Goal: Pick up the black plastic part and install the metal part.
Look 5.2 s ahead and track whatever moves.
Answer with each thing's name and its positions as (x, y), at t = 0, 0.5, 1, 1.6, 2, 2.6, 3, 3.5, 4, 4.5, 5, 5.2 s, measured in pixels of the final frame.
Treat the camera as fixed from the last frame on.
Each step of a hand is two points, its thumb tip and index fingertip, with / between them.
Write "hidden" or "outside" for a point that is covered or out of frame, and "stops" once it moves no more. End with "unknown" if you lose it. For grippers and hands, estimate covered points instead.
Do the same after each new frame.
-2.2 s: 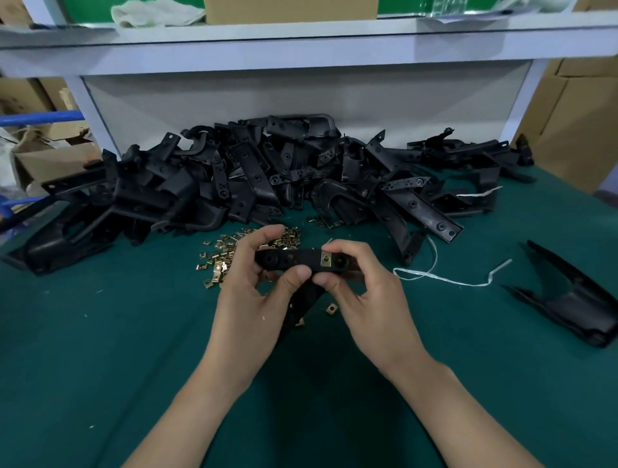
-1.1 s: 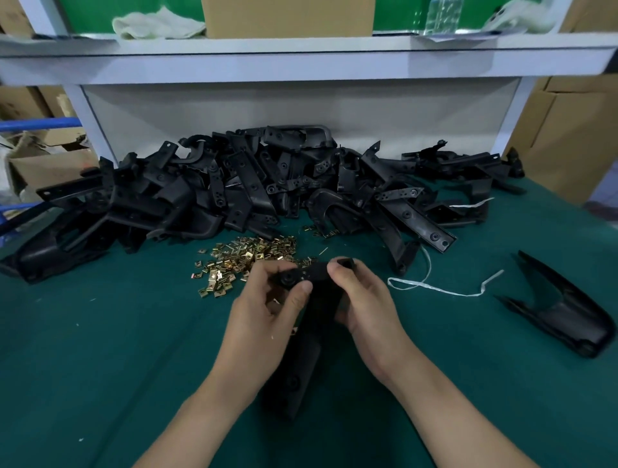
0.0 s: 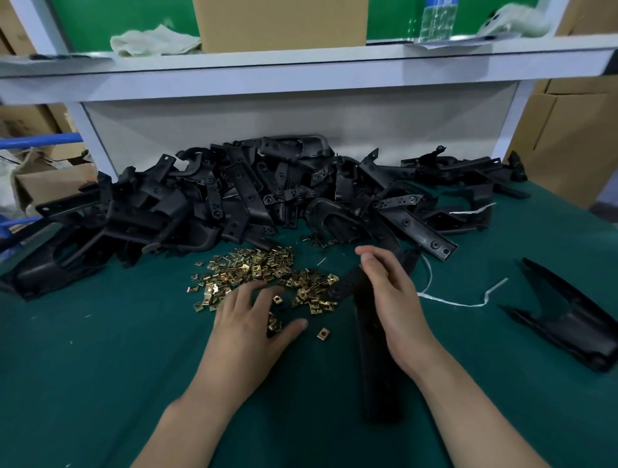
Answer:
black plastic bracket: (372, 333) (370, 347) (370, 345) (378, 339) (380, 334) (384, 323) (382, 321) (380, 320) (381, 321) (375, 325) (366, 334) (366, 332)
left hand: (304, 321)/(285, 287) (295, 310)/(264, 280) (284, 279)/(230, 257) (334, 301)/(312, 262) (345, 318)/(333, 275) (339, 245)/(308, 240) (337, 234)/(312, 231) (331, 239)/(328, 239) (337, 251)/(337, 250) (312, 245)/(309, 246) (297, 295)/(307, 291) (296, 295)/(307, 283)
right hand: (363, 254)/(354, 250) (349, 259)/(346, 281) (354, 257)/(350, 283) (371, 247)/(365, 280) (377, 245)/(380, 280) (378, 245)/(383, 272) (379, 245)/(378, 270) (377, 246)/(377, 272) (377, 246)/(376, 271) (365, 250)/(369, 284) (352, 256)/(357, 291) (369, 255)/(340, 275)

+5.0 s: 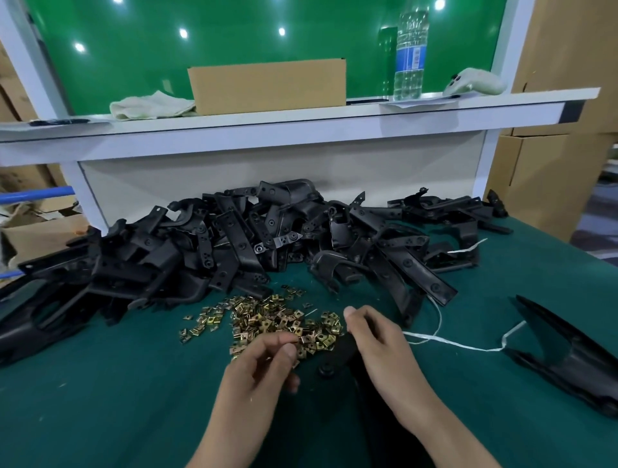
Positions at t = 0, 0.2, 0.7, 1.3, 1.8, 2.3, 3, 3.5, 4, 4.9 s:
brass clip nut: hidden (352, 333) (342, 337) (341, 339) (341, 338) (340, 338) (360, 323) (363, 322) (361, 323) (357, 324)
brass clip nut: (296, 344) (295, 342) (298, 346) (298, 344) (284, 338) (296, 346) (299, 348) (300, 337) (313, 345) (319, 346)
left hand: (291, 349)/(302, 345) (291, 350)/(301, 336) (295, 356)/(299, 344) (290, 346)/(296, 336) (286, 347)/(290, 333) (290, 351)/(300, 336) (291, 349)/(297, 334) (295, 336)/(299, 326) (306, 337)/(313, 334) (307, 342)/(319, 333)
right hand: (347, 304)/(354, 341) (364, 302)/(335, 325) (354, 316)/(330, 315) (352, 313)/(330, 315) (353, 312)/(330, 315) (347, 315)/(326, 320) (386, 302)/(348, 289) (389, 302)/(350, 285) (388, 304)/(349, 285) (384, 302)/(345, 285)

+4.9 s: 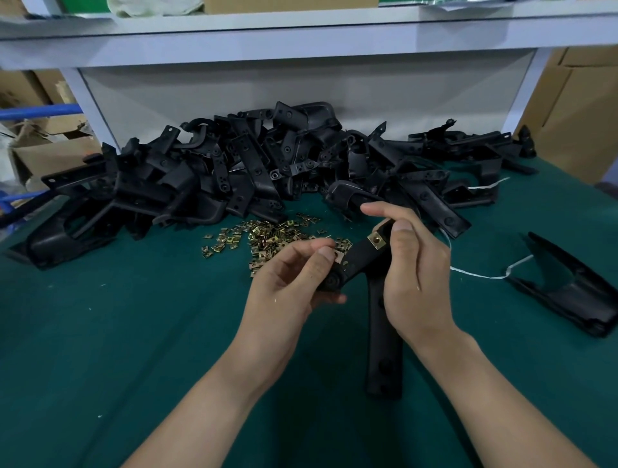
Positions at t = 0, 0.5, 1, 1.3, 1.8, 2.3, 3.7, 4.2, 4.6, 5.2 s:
black plastic bracket: (378, 299) (378, 299) (379, 298) (378, 299) (378, 300) (310, 268) (312, 284) (332, 276) (333, 258) (342, 292)
brass clip nut: (377, 239) (378, 240) (380, 239) (380, 239) (380, 241) (340, 241) hidden hidden hidden (310, 250)
brass clip nut: (339, 256) (343, 256) (345, 255) (349, 263) (350, 263) (305, 239) (310, 258) (321, 254) (328, 251) (340, 247)
left hand: (329, 251)/(339, 245) (353, 268)/(353, 245) (359, 277)/(348, 243) (360, 278)/(350, 257) (357, 279)/(351, 260) (303, 252)/(304, 224) (305, 276)/(303, 225) (318, 303)/(307, 276) (317, 267)/(314, 230) (299, 283)/(306, 242)
right hand: (404, 220)/(367, 203) (407, 223)/(368, 206) (410, 221)/(373, 206) (411, 220)/(373, 205) (408, 223)/(371, 208) (328, 255)/(333, 227) (311, 268)/(307, 245) (342, 259)/(345, 237) (366, 243)/(371, 224) (332, 262)/(329, 241)

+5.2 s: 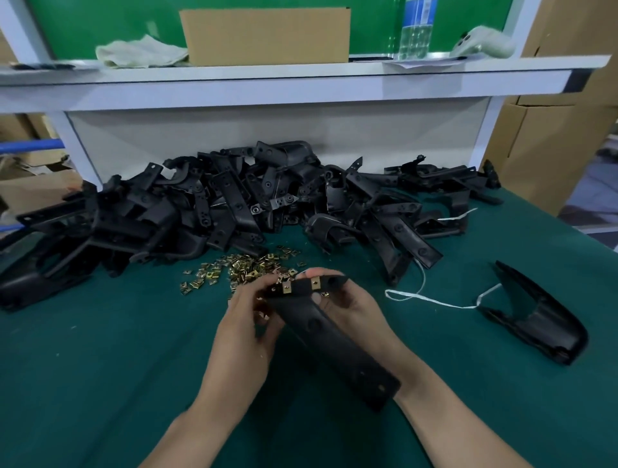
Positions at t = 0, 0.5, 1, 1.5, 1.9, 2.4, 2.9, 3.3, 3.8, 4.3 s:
black plastic bracket: (319, 328) (312, 336) (320, 338) (319, 339) (313, 345) (318, 348) (318, 350) (273, 273) (311, 295) (310, 287)
brass clip nut: (287, 287) (285, 289) (290, 293) (285, 295) (278, 305) (279, 309) (279, 312) (295, 310) (316, 306) (321, 316)
brass clip nut: (316, 283) (313, 289) (316, 291) (313, 289) (305, 296) (305, 300) (305, 304) (297, 304) (286, 305) (293, 318)
left hand: (277, 320)/(281, 280) (269, 318)/(279, 281) (278, 321)/(283, 283) (257, 288)/(280, 289) (277, 298)/(286, 302) (282, 305)/(289, 316) (284, 301)/(287, 312) (247, 267)/(248, 271) (291, 319)/(287, 277) (297, 328)/(293, 307)
right hand: (308, 297)/(304, 277) (311, 295)/(299, 280) (310, 295)/(300, 290) (308, 295)/(297, 287) (298, 302)/(292, 294) (298, 306)/(291, 295) (300, 294)/(296, 298) (293, 258)/(282, 252) (316, 314)/(306, 294) (313, 325)/(304, 300)

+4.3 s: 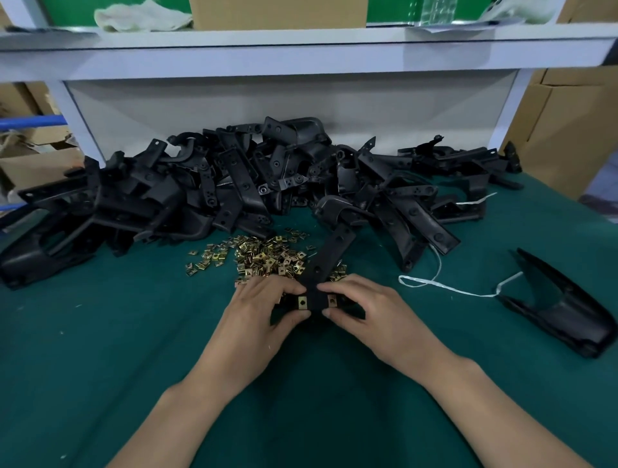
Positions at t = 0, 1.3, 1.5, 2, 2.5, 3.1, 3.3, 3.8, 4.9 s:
black plastic bracket: (322, 270) (318, 260) (321, 283) (344, 320) (335, 333) (335, 338) (336, 338) (337, 337) (310, 252)
brass clip nut: (332, 301) (333, 294) (341, 283) (312, 275) (299, 285) (300, 291) (300, 291) (300, 291) (331, 287)
brass clip nut: (302, 302) (302, 298) (301, 282) (318, 281) (333, 280) (333, 285) (333, 286) (332, 286) (300, 291)
left hand: (307, 312)/(303, 291) (306, 308)/(302, 285) (305, 289)/(303, 266) (276, 293)/(308, 268) (289, 323)/(302, 270) (280, 322)/(304, 282) (282, 321)/(305, 282) (289, 316)/(303, 286) (317, 306)/(312, 273)
right hand: (323, 310)/(314, 285) (326, 304)/(319, 280) (330, 286)/(324, 266) (341, 267)/(330, 264) (330, 295)/(324, 270) (329, 297)/(327, 278) (328, 298)/(328, 280) (325, 297)/(324, 282) (320, 299)/(322, 267)

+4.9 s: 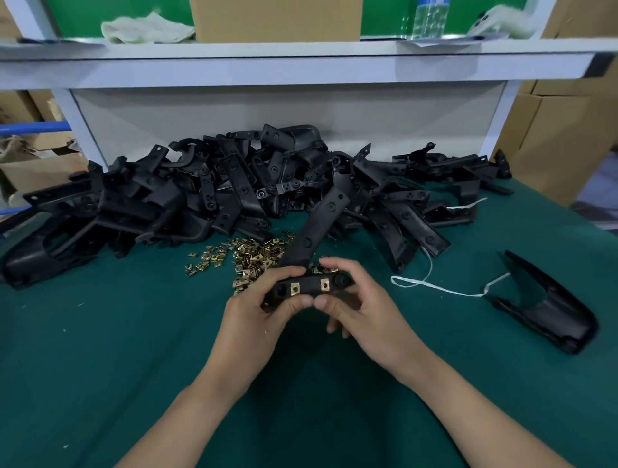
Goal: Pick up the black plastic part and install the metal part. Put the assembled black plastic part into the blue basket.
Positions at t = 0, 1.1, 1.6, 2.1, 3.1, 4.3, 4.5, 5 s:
black plastic bracket: (304, 251) outside hidden hidden hidden hidden hidden hidden
brass clip nut: (295, 289) outside hidden hidden hidden hidden hidden hidden
black plastic bracket: (240, 185) (240, 185) (240, 185) (240, 185) (240, 185) (323, 241) (353, 262) (361, 260)
left hand: (311, 302)/(306, 272) outside unknown
right hand: (313, 295)/(316, 266) outside unknown

